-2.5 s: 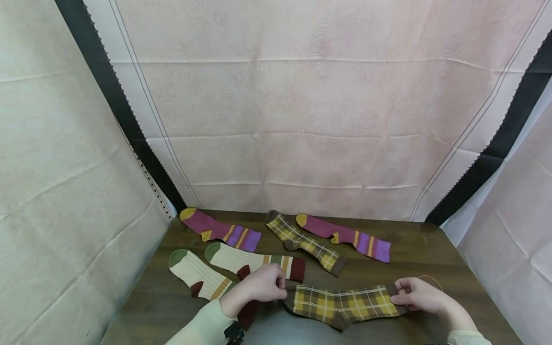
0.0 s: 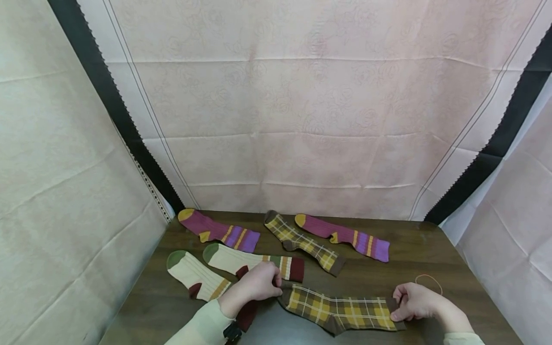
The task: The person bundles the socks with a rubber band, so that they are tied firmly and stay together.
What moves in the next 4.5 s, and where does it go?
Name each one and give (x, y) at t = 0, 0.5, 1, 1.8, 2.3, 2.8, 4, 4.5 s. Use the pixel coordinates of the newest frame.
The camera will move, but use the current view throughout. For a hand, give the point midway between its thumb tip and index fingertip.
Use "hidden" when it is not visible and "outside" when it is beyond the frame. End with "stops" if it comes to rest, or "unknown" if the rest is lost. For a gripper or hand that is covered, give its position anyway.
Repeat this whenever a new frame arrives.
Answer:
left hand: (278, 291) (274, 265) (268, 248) (266, 221) stops
right hand: (394, 310) (377, 278) (350, 273) (336, 254) stops

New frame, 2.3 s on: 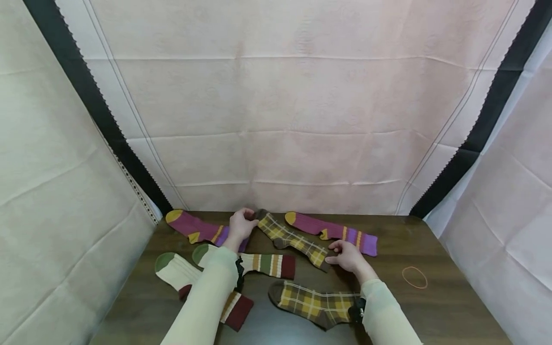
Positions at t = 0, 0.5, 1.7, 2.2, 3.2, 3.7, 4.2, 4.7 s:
right hand: (326, 254) (326, 254) (326, 255) (326, 255) (326, 256) (328, 255) (334, 246) (338, 242)

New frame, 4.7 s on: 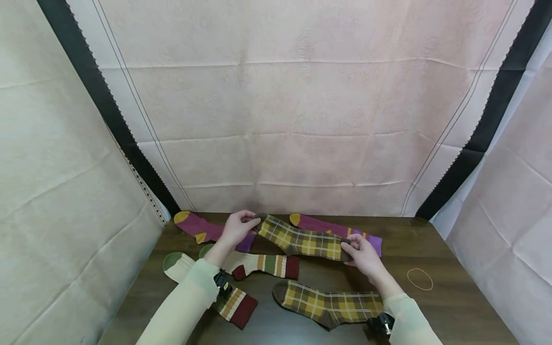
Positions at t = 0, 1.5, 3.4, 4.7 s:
brown and yellow plaid sock: (302, 241) (336, 309) (334, 309) (333, 302)
left hand: (257, 218) (279, 287) stops
right hand: (342, 243) (387, 289) unknown

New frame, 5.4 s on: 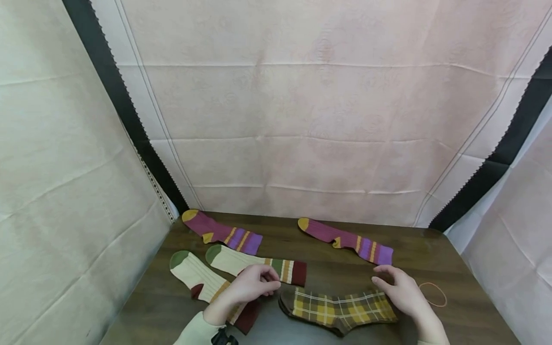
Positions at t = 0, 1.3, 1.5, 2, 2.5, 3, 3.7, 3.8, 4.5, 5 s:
left hand: (278, 283) (219, 253) (211, 248) (206, 251) (206, 254) stops
right hand: (370, 273) (305, 270) (301, 269) (298, 266) (297, 270) (298, 272) (299, 276) stops

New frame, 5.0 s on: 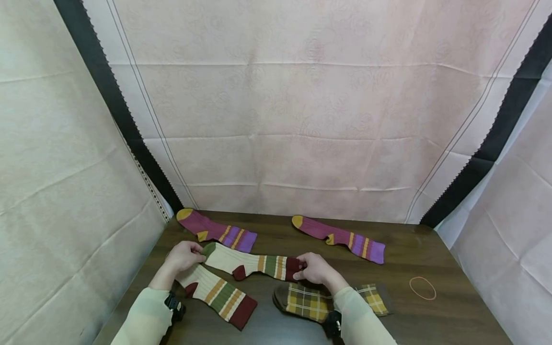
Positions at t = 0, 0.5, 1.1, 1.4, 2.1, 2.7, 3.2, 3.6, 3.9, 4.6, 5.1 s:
cream striped sock with green toe and maroon cuff: (252, 265) (252, 264) (253, 265) (255, 265) (264, 258) (276, 265) (279, 267) (283, 271) (291, 278) (308, 286) (324, 294)
left hand: (201, 255) (202, 252) (204, 252) (207, 247) (216, 243) (226, 249) (227, 250) (230, 255) (238, 263) (254, 272) (269, 281)
right hand: (291, 273) (296, 269) (295, 261) (296, 256) (313, 249) (325, 257) (331, 257) (337, 260) (345, 263) (360, 267) (375, 273)

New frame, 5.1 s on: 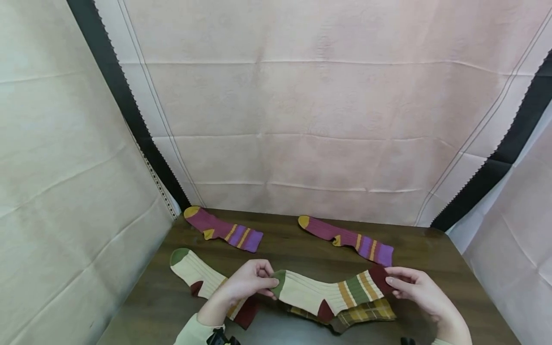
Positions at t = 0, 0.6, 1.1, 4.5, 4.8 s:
cream striped sock with green toe and maroon cuff: (330, 296) (341, 300) (344, 306) (339, 301) (339, 301)
left hand: (275, 282) (282, 287) (286, 295) (279, 289) (269, 279)
right hand: (384, 276) (399, 281) (398, 288) (389, 292) (386, 272)

